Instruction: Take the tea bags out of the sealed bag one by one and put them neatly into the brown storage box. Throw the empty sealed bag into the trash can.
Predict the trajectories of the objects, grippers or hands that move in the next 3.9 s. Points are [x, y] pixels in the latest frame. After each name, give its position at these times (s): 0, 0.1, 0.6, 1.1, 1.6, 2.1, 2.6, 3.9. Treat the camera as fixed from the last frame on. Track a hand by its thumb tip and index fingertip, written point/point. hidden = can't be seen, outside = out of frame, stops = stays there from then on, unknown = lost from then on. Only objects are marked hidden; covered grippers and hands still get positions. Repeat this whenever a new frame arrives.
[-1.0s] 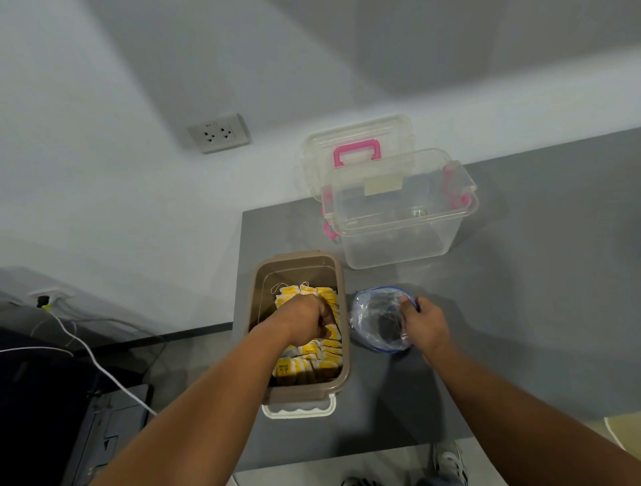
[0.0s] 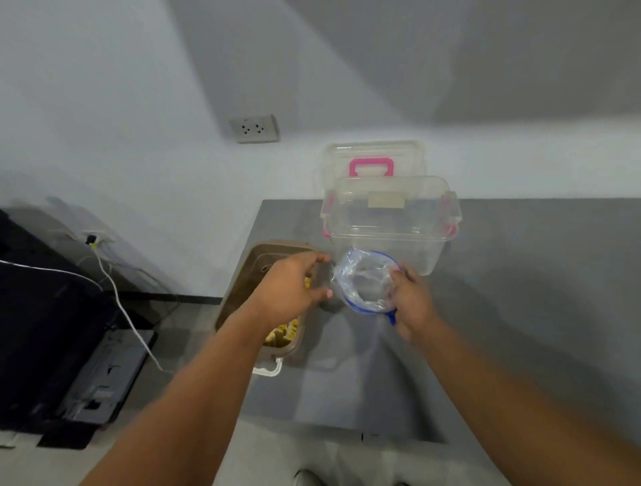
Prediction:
clear zip bag with blue seal: [366, 283] [368, 275] [368, 320] [326, 415] outside outside outside outside
left hand: [330, 292]/[329, 257] [350, 311]/[344, 249] [379, 344]/[358, 296] [332, 427]/[325, 415] outside outside outside outside
right hand: [390, 269]/[385, 272] [394, 260]/[387, 259] [358, 320]/[343, 313] [339, 424]/[333, 388] outside outside outside outside

